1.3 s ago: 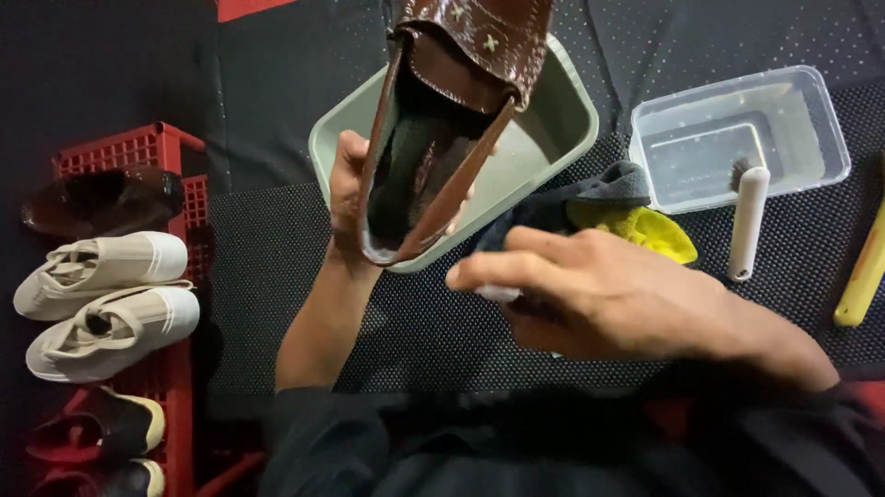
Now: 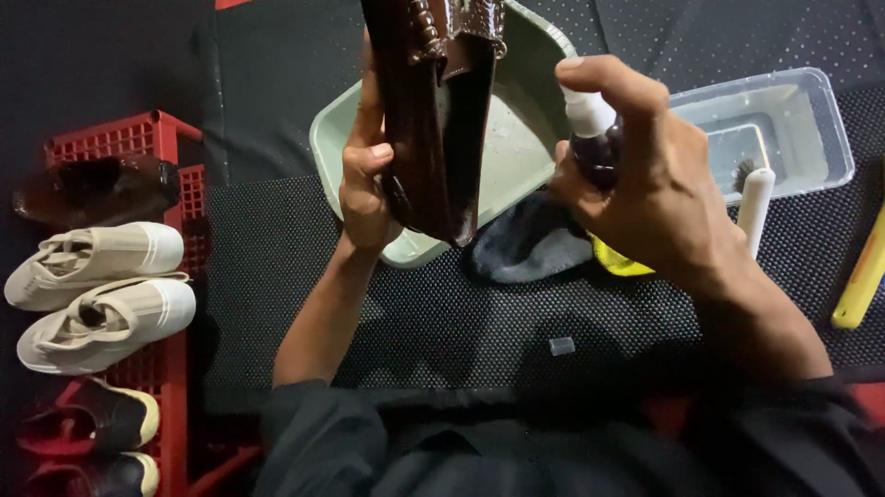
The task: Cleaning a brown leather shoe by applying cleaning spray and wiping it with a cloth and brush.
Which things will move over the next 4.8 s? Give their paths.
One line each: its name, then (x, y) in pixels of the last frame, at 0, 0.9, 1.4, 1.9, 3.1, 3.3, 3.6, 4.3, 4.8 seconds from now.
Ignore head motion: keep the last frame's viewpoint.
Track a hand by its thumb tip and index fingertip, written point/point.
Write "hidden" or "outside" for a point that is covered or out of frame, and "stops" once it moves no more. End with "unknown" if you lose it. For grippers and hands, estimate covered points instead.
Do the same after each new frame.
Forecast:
brown leather loafer: (436, 76) (440, 76) (442, 75) (462, 85) (530, 110) (526, 116) (473, 94) (488, 122) (432, 95)
purple spray bottle: (596, 142) (575, 260) (531, 274) (618, 138) (819, 57) (773, 84) (806, 73) (780, 96) (815, 102)
left hand: (397, 147)/(369, 46) (397, 126)/(382, 37) (397, 120)/(393, 39) (405, 127)/(413, 47) (442, 174)/(484, 84) (432, 176)/(479, 92) (378, 144)/(441, 84) (381, 147)/(490, 164) (399, 153)/(479, 152)
right hand: (566, 155)/(581, 81) (565, 286)/(516, 226) (527, 279)/(491, 228) (584, 149)/(605, 72) (750, 62)/(774, 72) (717, 100)/outside (729, 91)/(774, 42) (706, 101)/outside (712, 102)/(741, 97)

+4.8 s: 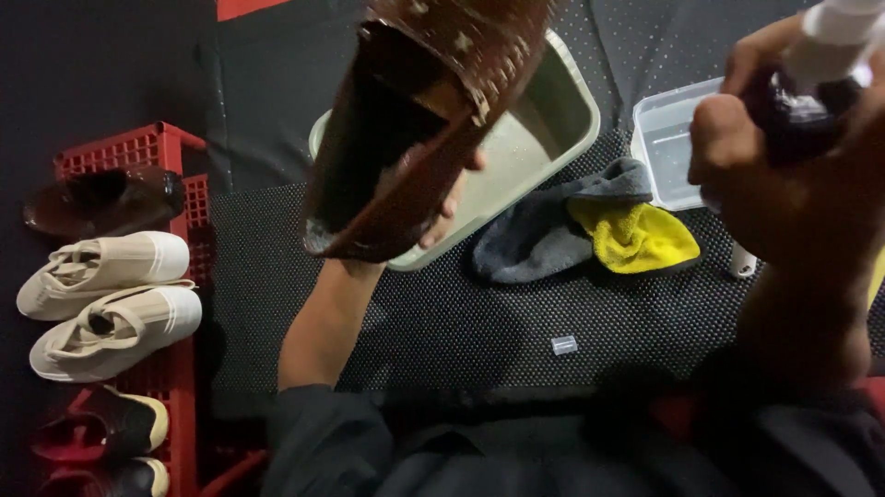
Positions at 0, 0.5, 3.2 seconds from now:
brown leather loafer: (429, 97) (381, 82) (400, 73)
purple spray bottle: (809, 97) (725, 28) (708, 43)
left hand: (397, 155)/(476, 153) (394, 114)/(432, 82) (328, 92)/(432, 79)
right hand: (706, 98)/(735, 93) outside/(708, 20) outside

